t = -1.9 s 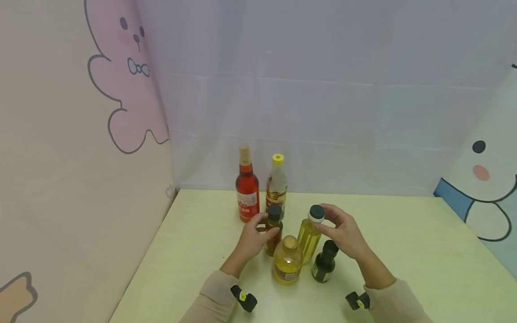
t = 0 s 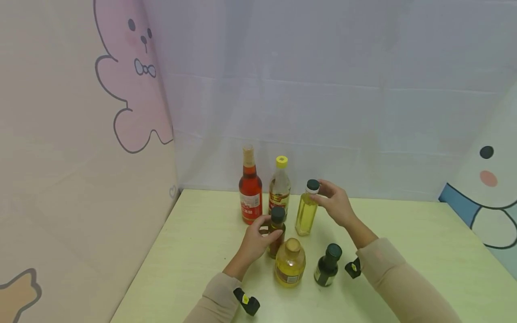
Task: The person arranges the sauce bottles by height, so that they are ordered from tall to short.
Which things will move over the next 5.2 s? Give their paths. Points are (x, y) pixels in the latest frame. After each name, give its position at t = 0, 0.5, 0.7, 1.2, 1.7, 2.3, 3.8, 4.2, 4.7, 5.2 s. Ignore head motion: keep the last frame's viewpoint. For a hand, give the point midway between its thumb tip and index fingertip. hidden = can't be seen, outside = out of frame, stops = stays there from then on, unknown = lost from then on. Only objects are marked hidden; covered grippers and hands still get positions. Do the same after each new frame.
slim clear bottle of pale yellow oil with dark cap: (307, 209) (306, 204) (304, 203) (302, 201) stops
right hand: (310, 189) (308, 185) (307, 184) (303, 182) (301, 181) (302, 179) (310, 185) (314, 191) (320, 201) (325, 208)

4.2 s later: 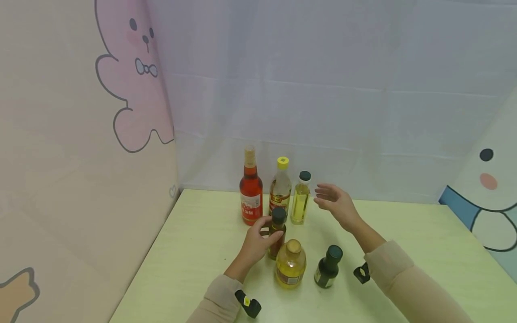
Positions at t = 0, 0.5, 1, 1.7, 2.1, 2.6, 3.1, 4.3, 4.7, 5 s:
right hand: (315, 192) (321, 202) (325, 209) (333, 221) (336, 229) (337, 236) (337, 243) (333, 254) stops

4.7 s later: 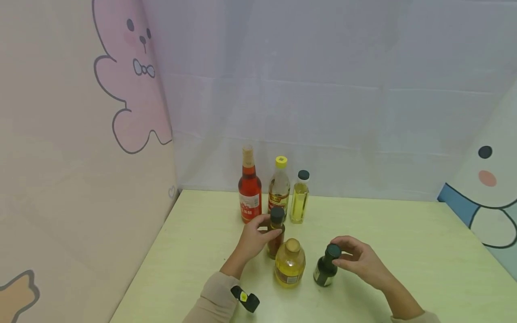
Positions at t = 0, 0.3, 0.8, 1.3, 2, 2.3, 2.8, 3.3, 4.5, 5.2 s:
olive-brown bottle with red label and black cap: (276, 232) (276, 232) (279, 229) (286, 223) (299, 216) (306, 214) (314, 207) (318, 204) (327, 197) (326, 201)
left hand: (277, 223) (277, 222) (282, 219) (289, 213) (303, 204) (309, 200) (318, 193) (324, 194) (331, 187) (330, 188)

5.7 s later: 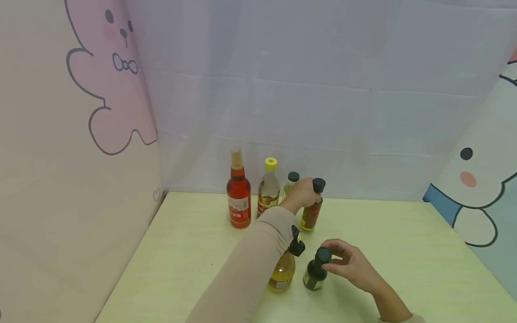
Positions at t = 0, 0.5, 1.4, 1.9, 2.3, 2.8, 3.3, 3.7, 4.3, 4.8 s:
left hand: (316, 194) (314, 193) (315, 193) (315, 193) (315, 190) (315, 188) (318, 184) (316, 181) (302, 187) (292, 206)

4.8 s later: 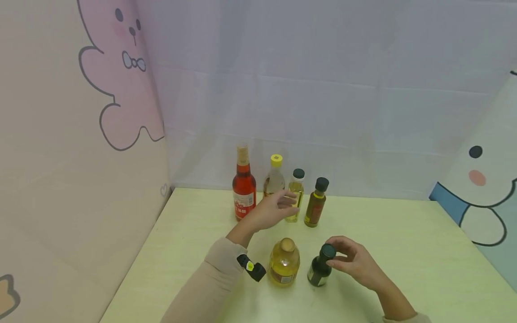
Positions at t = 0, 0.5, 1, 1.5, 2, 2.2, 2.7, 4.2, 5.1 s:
squat round yellow oil bottle with gold cap: (284, 262) (284, 262) (284, 262) (284, 262) (284, 263) (285, 263) (285, 263) (290, 242) (308, 229)
left hand: (297, 203) (288, 220) (284, 232) (282, 250) (283, 255) (283, 255) (283, 254) (290, 233) (307, 220)

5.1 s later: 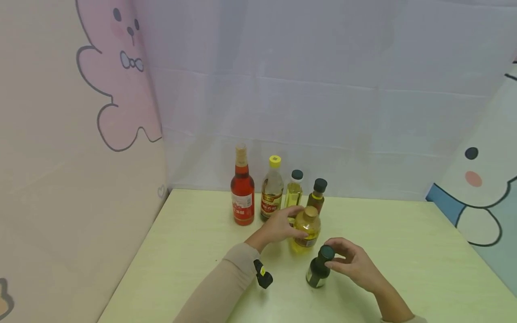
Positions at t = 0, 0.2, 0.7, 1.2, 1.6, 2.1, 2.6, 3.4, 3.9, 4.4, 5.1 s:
squat round yellow oil bottle with gold cap: (306, 230) (311, 228) (320, 226) (327, 226) (333, 223) (339, 222) (341, 219) stops
left hand: (305, 221) (311, 219) (321, 218) (328, 218) (336, 216) (341, 215) (343, 214) (339, 209) stops
right hand: (324, 255) (324, 255) (324, 254) (324, 254) (325, 255) (325, 256) (325, 255) (326, 255) (325, 254) (325, 255) (335, 251)

